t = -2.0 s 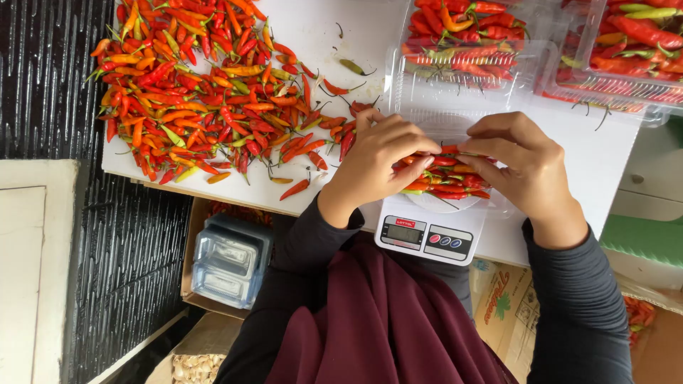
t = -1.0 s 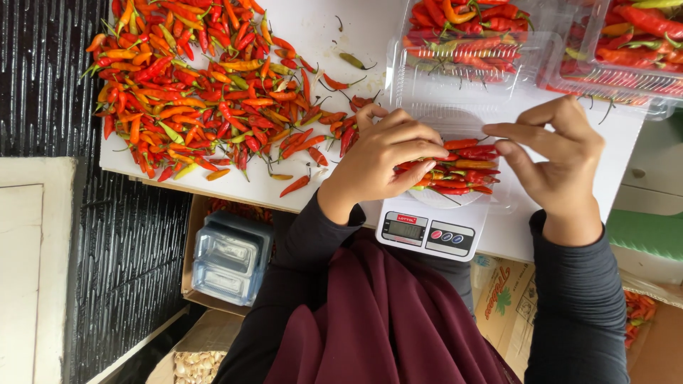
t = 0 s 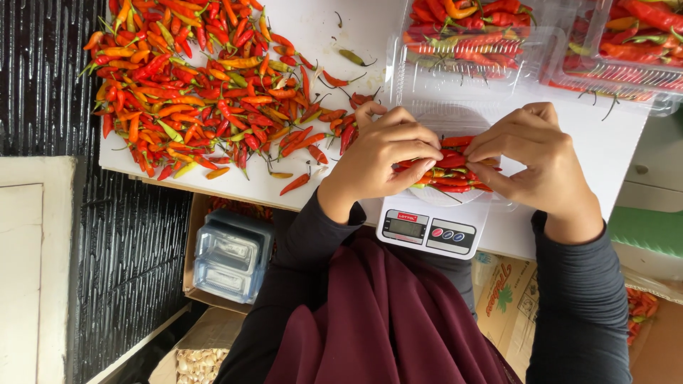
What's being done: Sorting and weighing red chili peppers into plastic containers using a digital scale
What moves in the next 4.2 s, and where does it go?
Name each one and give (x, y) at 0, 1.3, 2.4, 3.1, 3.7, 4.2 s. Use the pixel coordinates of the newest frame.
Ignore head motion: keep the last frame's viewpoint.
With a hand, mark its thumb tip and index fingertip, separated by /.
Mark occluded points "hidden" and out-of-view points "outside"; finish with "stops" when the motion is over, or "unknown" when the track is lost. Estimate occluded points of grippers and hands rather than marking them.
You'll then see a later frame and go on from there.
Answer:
small red chili: hidden hidden hidden hidden (362, 156) (472, 174)
left hand: (435, 157)/(440, 161) (341, 165)/(349, 150) (335, 148)/(340, 147) (353, 138)/(351, 142) (353, 157)/(342, 160) (463, 186)/(455, 185)
right hand: (464, 160)/(473, 161) (475, 155)/(465, 155) (481, 147)/(478, 149) (479, 148)/(477, 149) (484, 147)/(478, 149) (468, 185)/(473, 159)

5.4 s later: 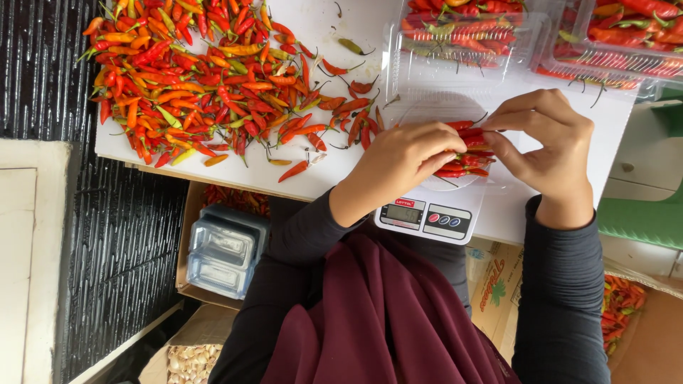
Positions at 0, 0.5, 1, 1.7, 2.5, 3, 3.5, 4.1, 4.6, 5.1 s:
small bunch of red and yellow chilies: hidden hidden hidden hidden hidden hidden hidden hidden (279, 136) (280, 163)
left hand: (452, 153)/(460, 151) (447, 154)/(467, 150) (434, 137)/(445, 135) (434, 145)/(435, 144) (434, 142)/(432, 145) (432, 138)/(430, 138) (422, 145)/(425, 136) (297, 133)/(307, 126) (275, 143)/(281, 126) (279, 166)/(285, 135)
right hand: (483, 128)/(489, 127) (478, 132)/(483, 131) (460, 153)/(468, 140) (457, 147)/(459, 151) (456, 136)/(450, 143) (451, 143)/(451, 143) (446, 148)/(447, 146) (395, 167)/(400, 165) (372, 130)/(366, 129) (356, 113)/(353, 123)

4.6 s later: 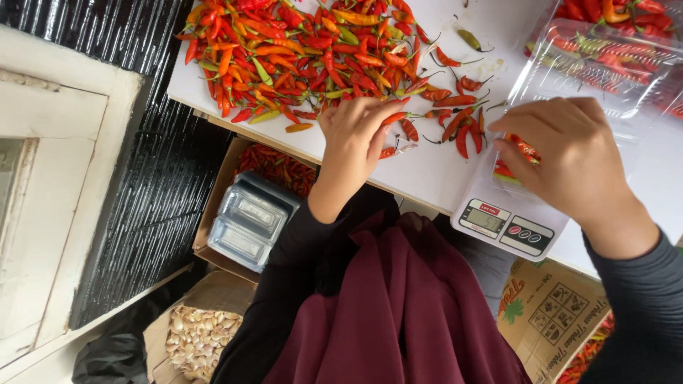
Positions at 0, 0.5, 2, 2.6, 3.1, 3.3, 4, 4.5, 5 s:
small bunch of red and yellow chilies: (393, 118) (394, 148) (362, 140) (337, 127) (347, 126) (349, 132) (316, 133) (316, 141) (307, 142)
yellow-green chili: hidden hidden hidden hidden (360, 106) (354, 136) (313, 140) hidden hidden
left hand: (384, 125)/(402, 109) (395, 150)/(404, 120) (360, 131)/(359, 117) (331, 117)/(333, 98) (351, 118)/(350, 91) (344, 114)/(345, 95) (307, 112)/(312, 100) (309, 114)/(311, 102) (301, 114)/(306, 103)
right hand: (500, 133)/(497, 130) (459, 111)/(452, 121) (443, 84)/(424, 74) (412, 84)/(411, 88) (372, 113)/(368, 104) (357, 117)/(351, 106) (397, 121)/(393, 116) (356, 82)/(352, 86) (354, 87)/(365, 96)

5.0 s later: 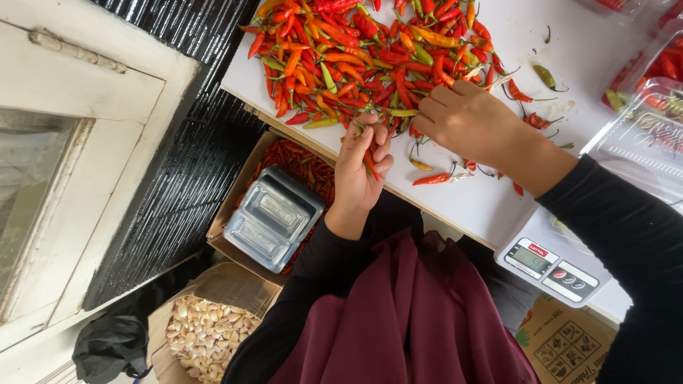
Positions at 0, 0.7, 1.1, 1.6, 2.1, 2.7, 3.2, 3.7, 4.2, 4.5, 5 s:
small bunch of red and yellow chilies: (369, 159) (391, 156) (369, 156) (369, 156) (357, 156) (346, 153) (378, 160) (368, 165) (377, 163) (387, 158) (369, 151)
small yellow-orange chili: (420, 165) (420, 165) (420, 165) (420, 165) (420, 165) (420, 165) (421, 165) (421, 165) (413, 137) hidden hidden
curved red chili: hidden hidden hidden hidden hidden (401, 122) (389, 153) hidden hidden hidden hidden
left hand: (369, 130)/(374, 120) (386, 132)/(390, 115) (361, 131)/(366, 117) (362, 131)/(367, 118) (348, 133)/(351, 121) (334, 134)/(336, 118) (374, 137)/(377, 124) (356, 134)/(367, 130) (376, 135)/(378, 120) (382, 126)/(387, 113) (353, 124)/(360, 117)
right hand: (427, 110)/(437, 121) (415, 121)/(407, 110) (418, 113)/(417, 113) (421, 122)/(422, 116) (430, 101)/(420, 102) (414, 122)/(412, 114) (390, 154)/(388, 144) (418, 169)/(415, 153) (416, 145)/(414, 134) (412, 130)/(410, 114) (406, 105)/(387, 72)

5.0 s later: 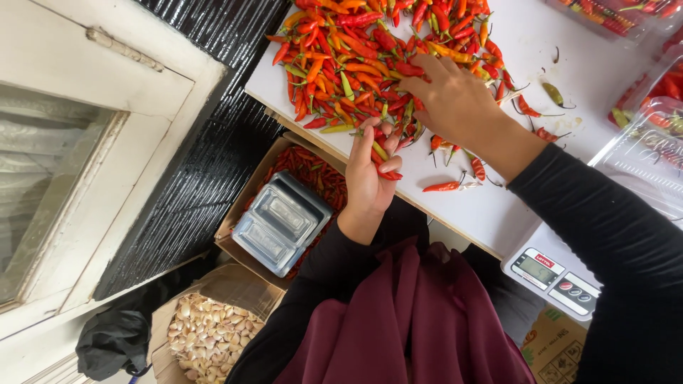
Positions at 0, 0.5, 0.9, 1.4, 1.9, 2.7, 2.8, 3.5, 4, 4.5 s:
small bunch of red and yellow chilies: (382, 156) (379, 156) (377, 156) (380, 160) (450, 179) (611, 184) (628, 177) (622, 166) (609, 160) (613, 169)
plump red chili: hidden hidden hidden hidden (476, 138) (635, 179) (649, 174) (632, 162) (620, 157) (627, 166)
left hand: (368, 129)/(376, 123) (367, 130)/(373, 125) (365, 130)/(371, 126) (368, 133)/(373, 128) (449, 143)/(460, 140) (642, 190)/(626, 183) (655, 191)/(642, 179) (634, 172)/(631, 163) (618, 162)/(621, 156) (626, 173)/(628, 169)
right hand: (419, 115)/(402, 83) (425, 92)/(420, 78) (433, 85)/(423, 81) (433, 82)/(428, 83) (484, 171)/(488, 164) (646, 232)/(672, 217) (677, 239)/outside (672, 239)/(672, 239) (612, 243)/(613, 247) (643, 216)/(646, 195)

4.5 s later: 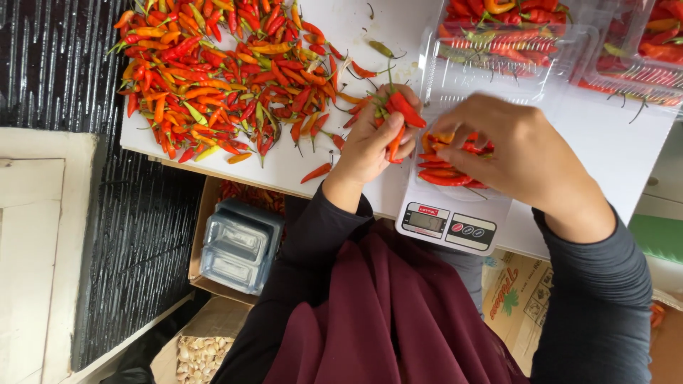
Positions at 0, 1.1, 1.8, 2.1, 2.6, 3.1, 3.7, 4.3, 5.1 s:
small bunch of red and yellow chilies: (395, 115) (390, 123) (389, 124) (388, 124) (387, 118) (383, 116) (385, 115) (400, 135) (394, 134)
plump red chili: (406, 109) (449, 165) hidden hidden hidden hidden hidden hidden hidden
left hand: (400, 117)/(414, 109) (406, 120)/(428, 98) (403, 119)/(426, 96) (400, 119)/(423, 95) (403, 118)/(414, 105) (405, 117)/(413, 110) (401, 116)/(410, 107) (420, 139)/(423, 116) (414, 129)/(415, 119)
right hand: (440, 150)/(434, 130) (459, 167)/(446, 161) (466, 161)/(461, 172) (464, 167)/(455, 171) (414, 168)/(390, 153) (459, 132)/(450, 125) (466, 143)/(448, 136) (424, 141)/(412, 105) (469, 137)/(470, 134)

